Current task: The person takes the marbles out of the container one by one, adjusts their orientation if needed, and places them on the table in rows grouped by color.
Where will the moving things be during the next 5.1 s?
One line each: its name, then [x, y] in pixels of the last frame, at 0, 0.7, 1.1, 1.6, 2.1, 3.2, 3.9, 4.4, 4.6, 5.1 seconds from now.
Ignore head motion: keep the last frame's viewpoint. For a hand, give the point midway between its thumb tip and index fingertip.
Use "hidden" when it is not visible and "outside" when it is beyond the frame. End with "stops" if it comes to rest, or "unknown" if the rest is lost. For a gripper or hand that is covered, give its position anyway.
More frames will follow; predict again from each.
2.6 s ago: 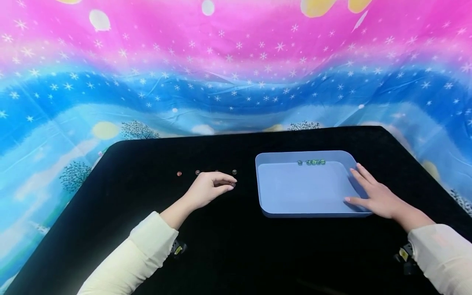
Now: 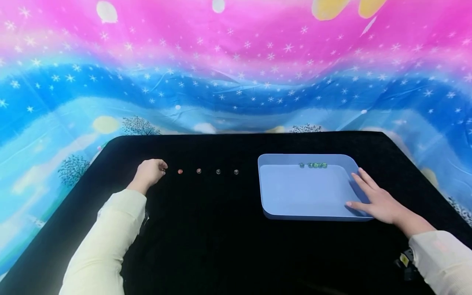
left hand: [166, 170] [165, 171] [164, 170] [168, 159] [196, 155] [251, 152] [278, 158] [290, 159] [293, 159] [302, 156]

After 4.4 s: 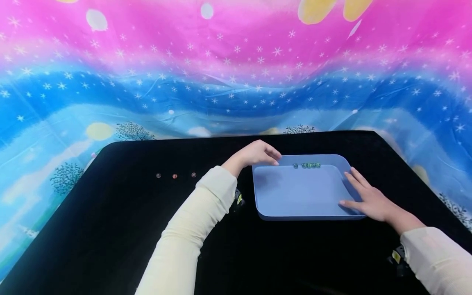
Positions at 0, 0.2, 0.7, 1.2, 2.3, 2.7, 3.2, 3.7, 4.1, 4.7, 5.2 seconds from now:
green glass marble: [296, 166] [296, 166] [296, 166] [296, 166] [296, 166] [295, 165] [295, 165] [294, 162] [298, 158] [291, 157] [270, 164]
left hand: [282, 161] [285, 161] [294, 157] [301, 154] [303, 166] [305, 168] [301, 169] [300, 166] [304, 159] [296, 157] [273, 164]

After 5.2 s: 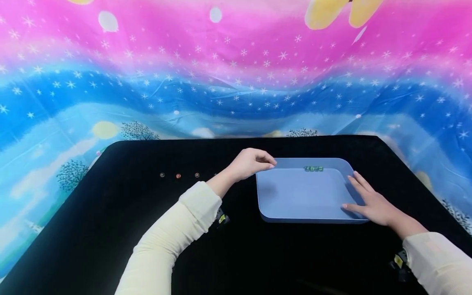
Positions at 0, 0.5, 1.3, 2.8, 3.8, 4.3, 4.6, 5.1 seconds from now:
green glass marble: [274, 166] [249, 178] [232, 190] [233, 193] stops
left hand: [277, 166] [252, 180] [237, 193] [239, 195] [257, 183] [272, 178] [280, 176] [289, 168]

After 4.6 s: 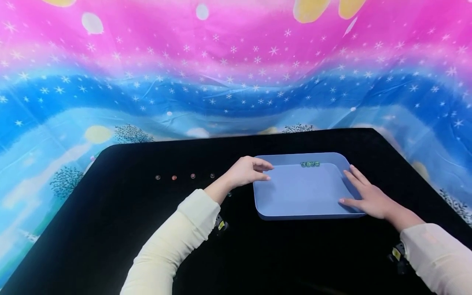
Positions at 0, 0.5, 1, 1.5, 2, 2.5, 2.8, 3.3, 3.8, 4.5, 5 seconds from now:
left hand: [274, 173] [284, 166] [292, 159] [299, 155] [310, 151] [312, 155] [312, 161] [311, 164] [312, 166] [305, 169] [303, 169]

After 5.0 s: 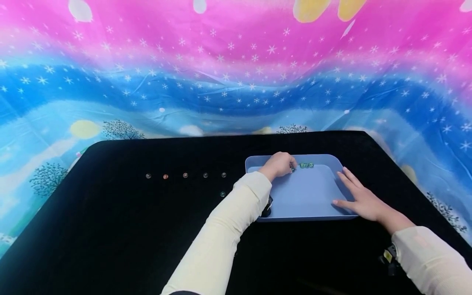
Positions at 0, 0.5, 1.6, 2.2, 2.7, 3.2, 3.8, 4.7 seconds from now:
green glass marble: [292, 169] [295, 165] [298, 162] [282, 171] [264, 179] [246, 183] [219, 184] [204, 193]
left hand: [297, 170] [299, 165] [302, 162] [288, 172] [269, 179] [250, 183] [222, 184] [207, 194]

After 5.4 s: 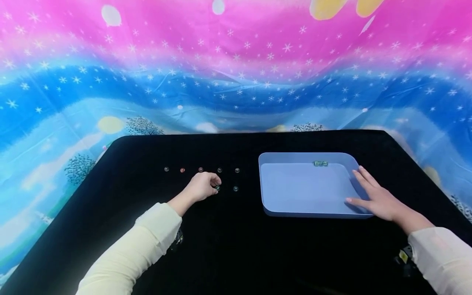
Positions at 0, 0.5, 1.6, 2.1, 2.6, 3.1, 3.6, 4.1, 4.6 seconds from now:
left hand: [222, 189] [221, 189] [250, 173] [272, 167] [288, 159] [308, 154] [320, 152] [323, 151] [325, 160]

